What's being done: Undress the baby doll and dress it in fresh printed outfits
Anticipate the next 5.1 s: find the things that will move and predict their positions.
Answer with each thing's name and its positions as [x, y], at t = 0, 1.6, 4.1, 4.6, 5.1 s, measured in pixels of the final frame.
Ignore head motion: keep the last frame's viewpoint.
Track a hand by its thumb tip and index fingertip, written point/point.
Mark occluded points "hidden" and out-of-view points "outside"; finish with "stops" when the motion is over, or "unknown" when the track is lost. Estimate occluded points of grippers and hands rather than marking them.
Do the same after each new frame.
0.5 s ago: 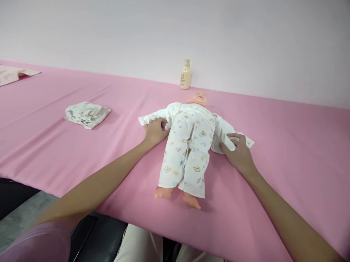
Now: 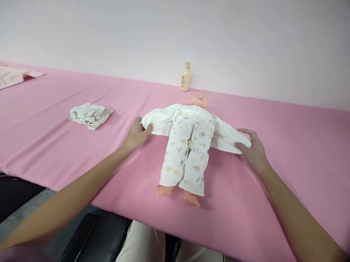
left hand: [153, 125]/[148, 124] [175, 135]/[175, 135] [178, 129]/[177, 130] [224, 128]/[217, 129] [234, 102]/[219, 117]
right hand: [233, 142]/[236, 131] [209, 148]/[208, 146] [237, 141]/[245, 148] [232, 145]/[243, 149] [215, 131]/[222, 124]

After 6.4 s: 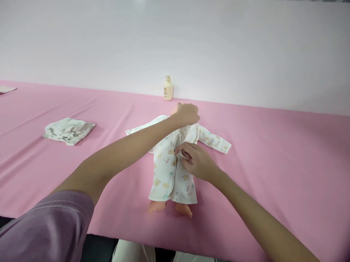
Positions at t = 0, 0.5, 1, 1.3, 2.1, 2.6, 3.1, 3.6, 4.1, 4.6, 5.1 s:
white printed baby shirt: [180, 132] [178, 130] [173, 125] [168, 125] [167, 127] [175, 133] stops
left hand: [194, 116]/[191, 116] [177, 111]/[175, 112] [144, 134]/[138, 133] [145, 140]/[138, 141] [139, 141]/[132, 140] [174, 151]/[178, 141] [174, 154]/[173, 146] [173, 134]/[172, 136] [178, 133]/[178, 133] [175, 137]/[179, 135] [177, 133]/[178, 134]
right hand: [187, 158]/[177, 155] [178, 153]/[171, 149] [175, 130]/[172, 129] [154, 113]/[162, 117] [159, 119]/[157, 118] [176, 113]/[180, 113] [180, 136]/[185, 140] [180, 158]/[182, 152] [204, 137]/[204, 143] [182, 145]/[182, 148] [182, 135]/[182, 133]

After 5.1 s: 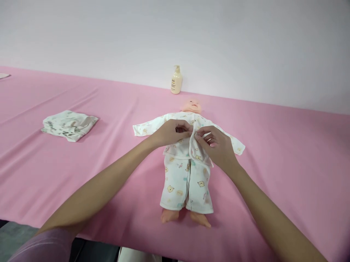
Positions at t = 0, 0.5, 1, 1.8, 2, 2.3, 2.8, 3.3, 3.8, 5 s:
left hand: [192, 134]/[193, 135] [194, 135]/[192, 135] [196, 137]/[192, 134] [194, 136]/[192, 132] [193, 136]/[192, 130] [191, 137]/[188, 138] [195, 136]/[191, 138] [193, 137]/[188, 138] [188, 125]/[187, 123] [195, 121]/[192, 126]
right hand: [197, 137]/[198, 135] [196, 136]/[196, 134] [195, 137]/[196, 136] [194, 138]/[194, 138] [193, 138]/[196, 136] [194, 138]/[195, 137] [194, 138]/[194, 137] [194, 139]/[195, 139] [192, 127]/[199, 130] [202, 125]/[198, 122]

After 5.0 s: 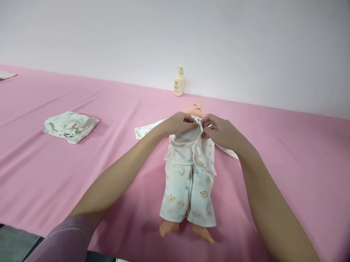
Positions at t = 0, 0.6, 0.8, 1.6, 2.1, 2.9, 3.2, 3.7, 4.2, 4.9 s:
left hand: [198, 126]/[194, 131] [198, 128]/[196, 130] [197, 128]/[195, 131] [199, 127]/[195, 132] [201, 128]/[195, 132] [201, 126]/[193, 130] [203, 127]/[191, 130] [193, 129]/[182, 127] [191, 117]/[191, 115] [197, 115]/[196, 117]
right hand: [205, 131]/[201, 126] [202, 130]/[200, 125] [200, 129]/[200, 125] [198, 128]/[198, 127] [196, 129]/[199, 128] [197, 129]/[201, 127] [195, 129]/[203, 127] [196, 128]/[199, 129] [193, 120]/[203, 122] [198, 118]/[201, 119]

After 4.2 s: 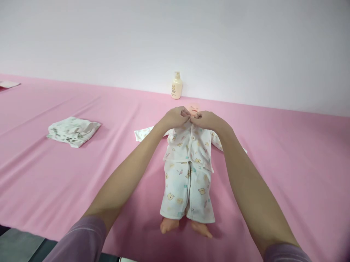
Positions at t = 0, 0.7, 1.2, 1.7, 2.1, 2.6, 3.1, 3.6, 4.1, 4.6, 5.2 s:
left hand: [188, 118]/[189, 116] [194, 116]/[193, 118] [195, 115]/[194, 117] [196, 115]/[194, 117] [194, 115]/[193, 117] [192, 116]/[193, 116] [193, 115]/[194, 116] [193, 115]/[193, 116] [197, 118]/[192, 117] [195, 117]/[194, 116] [192, 115]/[192, 115]
right hand: [191, 120]/[199, 123] [195, 119]/[197, 119] [201, 121]/[197, 117] [196, 119]/[197, 117] [194, 118]/[196, 116] [192, 118]/[196, 116] [192, 117]/[197, 114] [192, 117]/[194, 116] [195, 118]/[193, 117] [191, 116]/[195, 117] [194, 115]/[195, 116]

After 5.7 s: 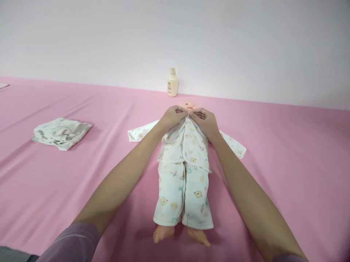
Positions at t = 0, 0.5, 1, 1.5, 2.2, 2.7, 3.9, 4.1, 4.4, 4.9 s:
left hand: [189, 113]/[186, 112] [184, 112]/[183, 113] [177, 112]/[171, 122] [174, 109]/[171, 115] [176, 161]/[175, 160] [177, 145]/[177, 148] [187, 146]/[185, 147] [186, 145]/[184, 148] [184, 144]/[183, 147] [183, 144]/[183, 147]
right hand: [188, 112]/[190, 113] [194, 112]/[194, 113] [199, 118]/[199, 128] [203, 113]/[205, 118] [201, 168]/[200, 171] [189, 155]/[195, 156] [188, 152]/[192, 148] [189, 151]/[192, 149] [188, 150]/[192, 150] [185, 151]/[190, 148]

